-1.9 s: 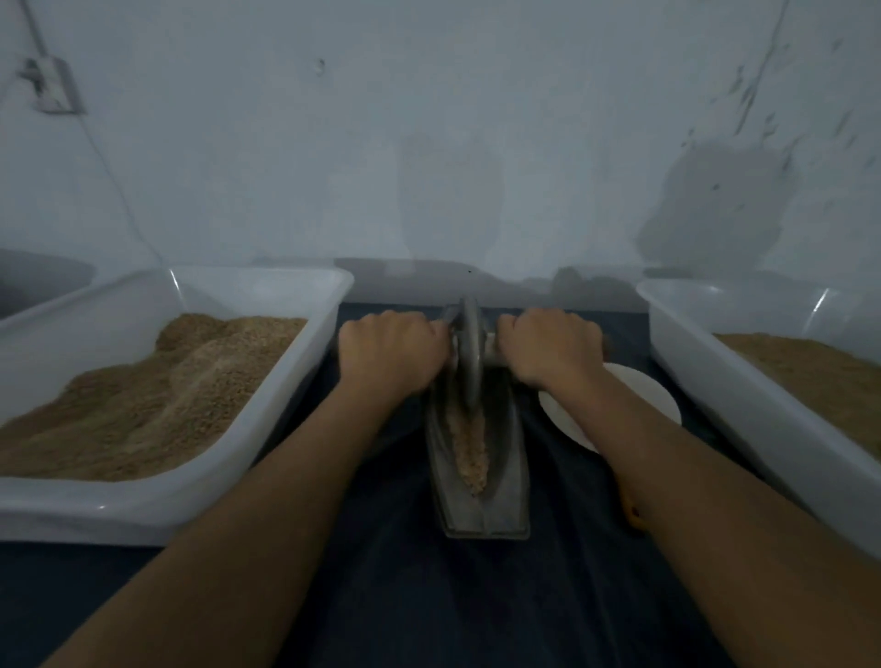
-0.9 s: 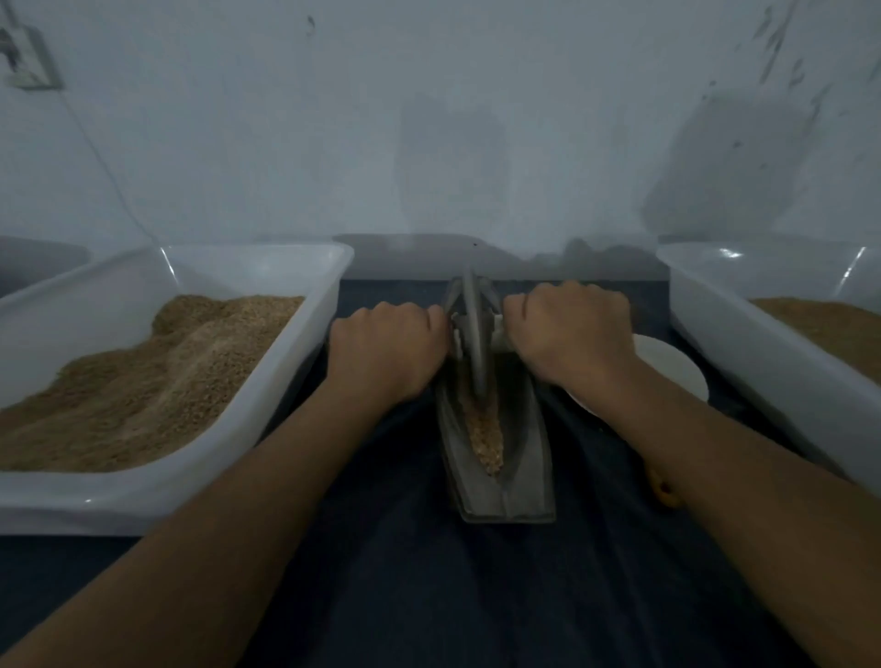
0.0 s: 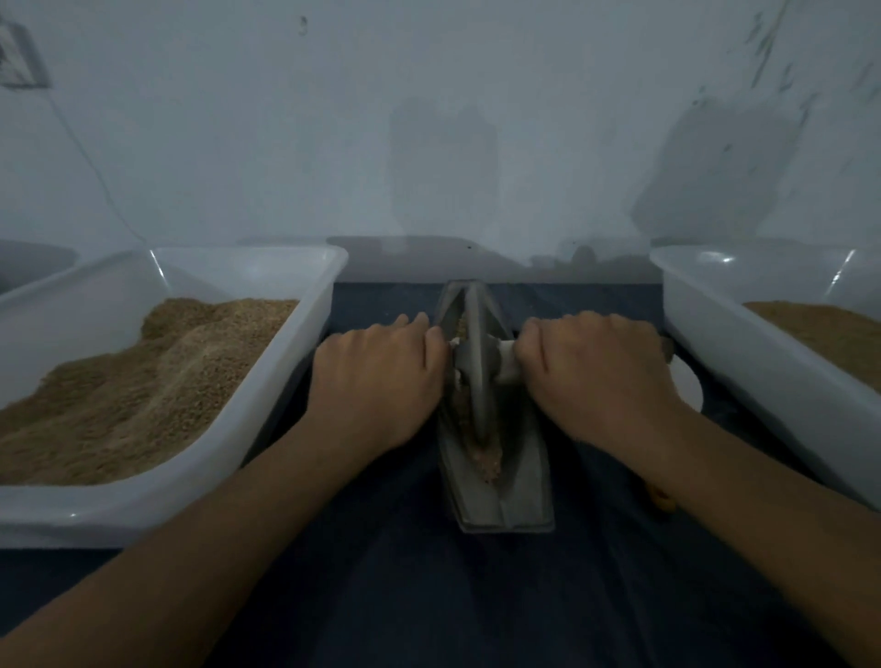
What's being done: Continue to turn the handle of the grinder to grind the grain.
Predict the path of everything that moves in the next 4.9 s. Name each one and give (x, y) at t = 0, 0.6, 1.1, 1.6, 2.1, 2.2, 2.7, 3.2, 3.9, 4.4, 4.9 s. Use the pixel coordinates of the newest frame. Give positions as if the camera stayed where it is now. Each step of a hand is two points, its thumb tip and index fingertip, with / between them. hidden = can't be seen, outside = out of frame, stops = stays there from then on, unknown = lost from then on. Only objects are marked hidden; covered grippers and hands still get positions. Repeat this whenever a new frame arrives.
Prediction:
metal grinding wheel with white-wrapped axle handle: (479, 359) (482, 359) (483, 364) (480, 336) (482, 328) (478, 349) (478, 346) (463, 326) (483, 346) (483, 347) (486, 357)
left hand: (429, 340)/(414, 357) (432, 333)/(412, 346) (430, 348)/(412, 369) (428, 312)/(413, 337) (427, 292)/(409, 332) (420, 332)/(407, 355) (439, 303)/(410, 343) (417, 300)/(409, 316) (454, 294)/(410, 368) (457, 295)/(415, 360) (458, 314)/(418, 370)
right hand: (544, 333)/(565, 365) (544, 324)/(561, 368) (542, 330)/(542, 336) (534, 305)/(538, 320) (519, 283)/(541, 325) (516, 304)/(552, 356) (504, 300)/(551, 349) (493, 275)/(528, 317) (497, 302)/(551, 365) (498, 306)/(549, 364) (505, 328)/(550, 374)

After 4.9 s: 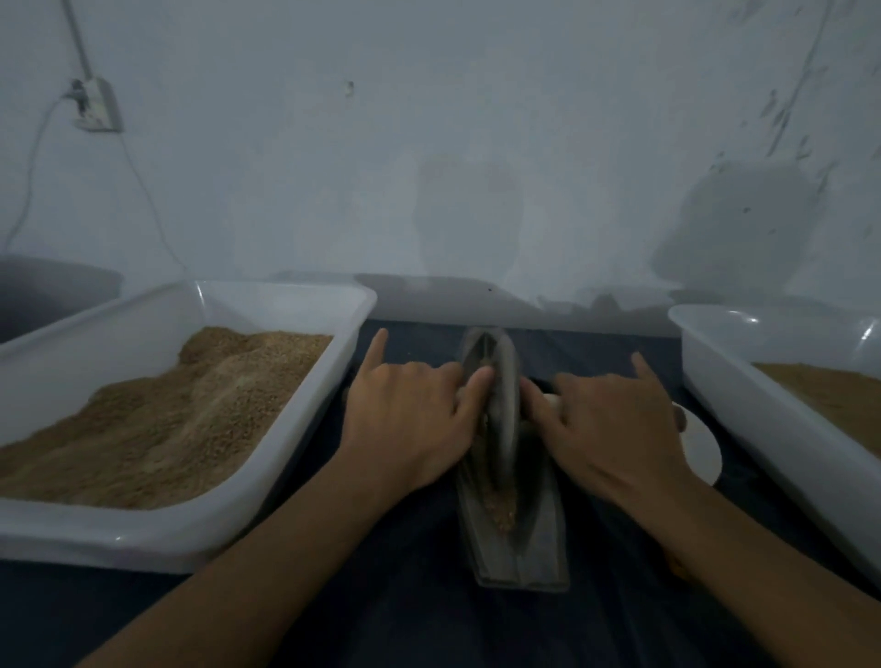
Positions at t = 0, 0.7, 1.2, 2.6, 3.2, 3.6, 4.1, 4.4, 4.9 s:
metal grinding wheel with white-wrapped axle handle: (505, 406) (494, 404) (498, 412) (498, 423) (497, 410) (493, 358) (506, 412) (484, 360) (501, 407)
left hand: (480, 364)/(439, 414) (447, 367)/(438, 401) (452, 377)/(439, 410) (459, 394)/(432, 418) (455, 374)/(435, 404) (447, 338)/(435, 351) (458, 371)/(435, 405) (447, 337)/(430, 360) (460, 368)/(437, 396)
right hand: (525, 380)/(567, 427) (530, 356)/(565, 409) (550, 371)/(572, 422) (555, 394)/(582, 428) (552, 373)/(575, 416) (537, 327)/(555, 356) (563, 385)/(580, 428) (520, 316)/(546, 360) (558, 380)/(574, 420)

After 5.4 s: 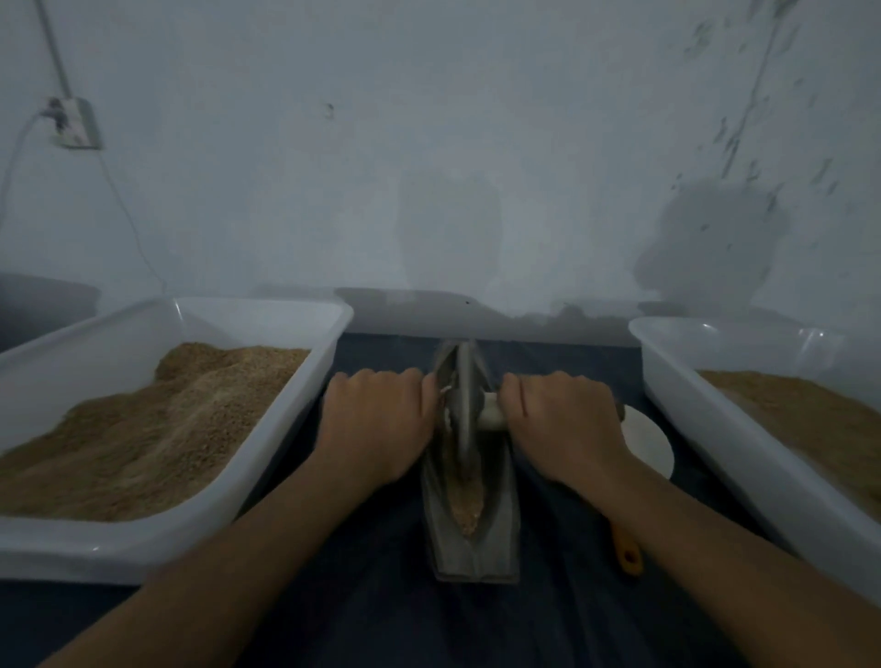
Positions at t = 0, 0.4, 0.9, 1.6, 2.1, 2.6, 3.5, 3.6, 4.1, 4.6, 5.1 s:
metal grinding wheel with white-wrapped axle handle: (465, 409) (467, 389) (457, 429) (466, 395) (460, 389) (465, 417) (464, 403) (465, 385) (471, 413) (467, 420) (466, 383)
left hand: (431, 384)/(409, 403) (430, 366)/(415, 380) (413, 405)/(401, 427) (430, 365)/(417, 383) (419, 378)/(408, 389) (426, 388)/(407, 417) (421, 386)/(408, 398) (418, 367)/(410, 375) (430, 388)/(412, 407) (429, 391)/(409, 417) (421, 369)/(410, 380)
right hand: (521, 405)/(529, 410) (523, 380)/(523, 380) (514, 397)/(530, 427) (515, 396)/(520, 389) (511, 371)/(518, 381) (521, 399)/(538, 425) (519, 366)/(522, 396) (515, 358)/(518, 372) (523, 381)/(536, 424) (515, 382)/(534, 425) (516, 365)/(519, 372)

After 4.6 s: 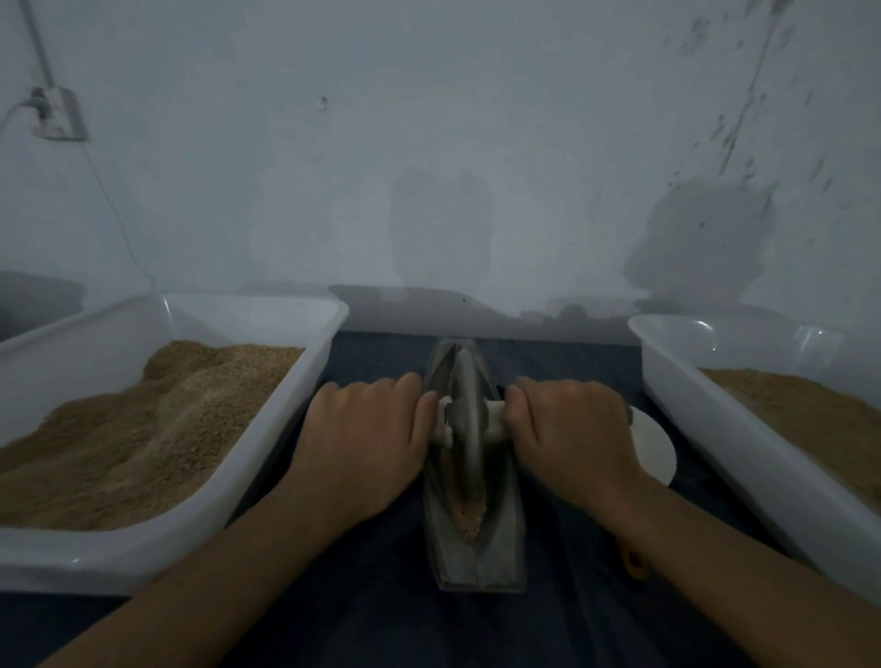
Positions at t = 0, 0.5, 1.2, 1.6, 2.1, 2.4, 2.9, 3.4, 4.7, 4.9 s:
metal grinding wheel with white-wrapped axle handle: (468, 420) (465, 382) (471, 378) (461, 422) (467, 397) (458, 422) (467, 389) (462, 401) (466, 396) (467, 423)
left hand: (428, 390)/(407, 418) (419, 367)/(408, 379) (431, 349)/(412, 364) (416, 397)/(394, 424) (425, 376)/(414, 388) (417, 392)/(400, 420) (426, 367)/(412, 377) (419, 389)/(404, 403) (423, 369)/(413, 387) (414, 393)/(400, 423)
right hand: (517, 381)/(536, 425) (516, 363)/(520, 370) (505, 352)/(518, 373) (519, 387)/(537, 428) (515, 393)/(526, 395) (530, 384)/(528, 423) (510, 373)/(526, 381) (525, 395)/(525, 397) (520, 383)/(522, 387) (522, 395)/(537, 432)

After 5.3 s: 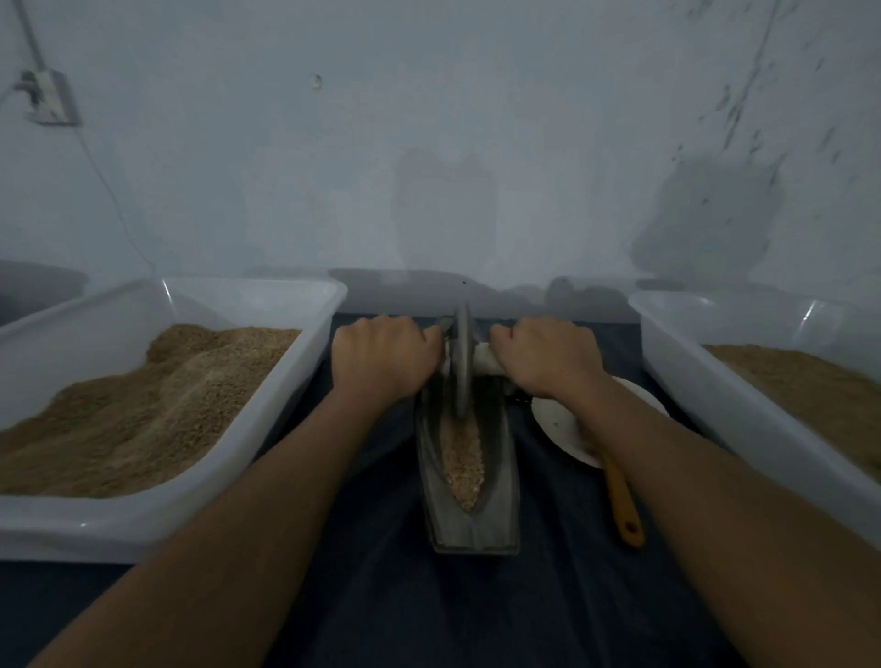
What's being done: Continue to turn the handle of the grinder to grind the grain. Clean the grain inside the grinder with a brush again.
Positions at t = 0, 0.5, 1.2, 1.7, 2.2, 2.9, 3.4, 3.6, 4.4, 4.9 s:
metal grinding wheel with white-wrapped axle handle: (463, 358) (456, 379) (437, 357) (415, 338) (399, 333) (393, 325) (390, 324) (384, 322) (394, 326) (396, 327)
orange-handled brush: (614, 482) (614, 482) (609, 464) (601, 417) (553, 371) (483, 360) (498, 366) (486, 348) (489, 363) (495, 374)
left hand: (422, 323)/(401, 349) (406, 363)/(397, 385) (382, 342)/(383, 391) (358, 334)/(377, 376) (347, 336)/(371, 365) (351, 334)/(377, 362) (343, 330)/(374, 358) (338, 328)/(372, 355) (344, 330)/(371, 360) (346, 328)/(374, 360)
right hand: (509, 339)/(517, 348) (513, 347)/(522, 365) (577, 471)/(578, 430) (590, 396)/(587, 407) (589, 377)/(564, 369) (498, 371)/(482, 366) (533, 318)/(507, 359) (497, 349)/(488, 347) (496, 356)/(486, 360) (522, 325)/(500, 369)

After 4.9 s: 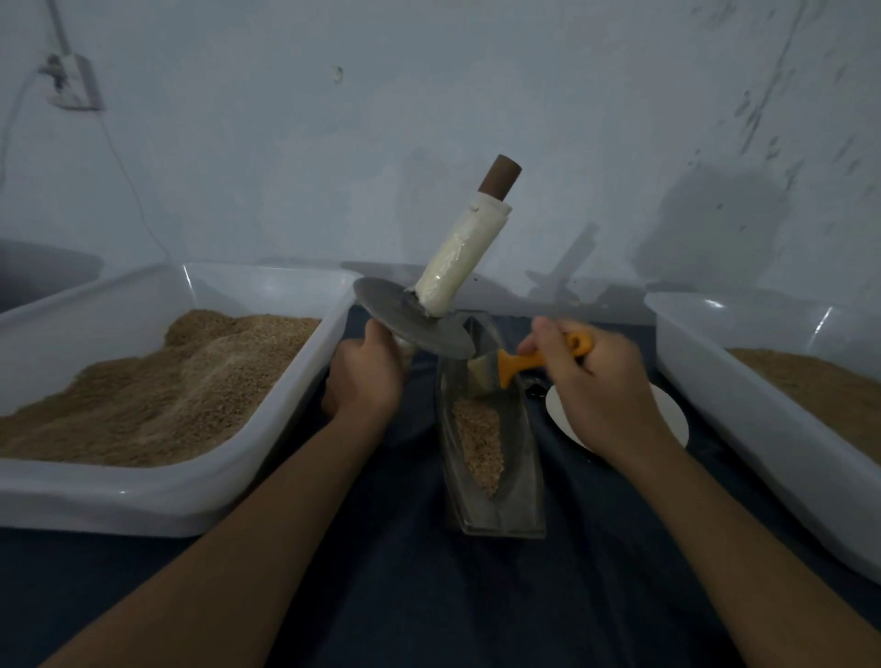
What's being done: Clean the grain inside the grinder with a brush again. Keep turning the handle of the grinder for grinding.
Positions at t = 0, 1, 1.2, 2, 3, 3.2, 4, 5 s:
metal grinding wheel with white-wrapped axle handle: (417, 317) (422, 320) (424, 321) (430, 326) (423, 327) (430, 329) (453, 359) (481, 363)
orange-handled brush: (527, 361) (555, 375) (558, 393) (556, 379) (588, 357) (624, 341) (614, 453) (616, 458)
left hand: (369, 316)/(395, 349) (374, 316)/(398, 350) (377, 314)/(401, 352) (380, 322)/(398, 359) (372, 317)/(389, 362) (377, 316)/(390, 366) (405, 332)/(396, 386) (434, 334)/(424, 352)
right hand: (548, 316)/(524, 360) (603, 285)/(563, 366) (611, 284)/(571, 376) (605, 294)/(563, 372) (683, 274)/(610, 334) (723, 265)/(643, 324) (639, 472)/(592, 471) (527, 380)/(523, 370)

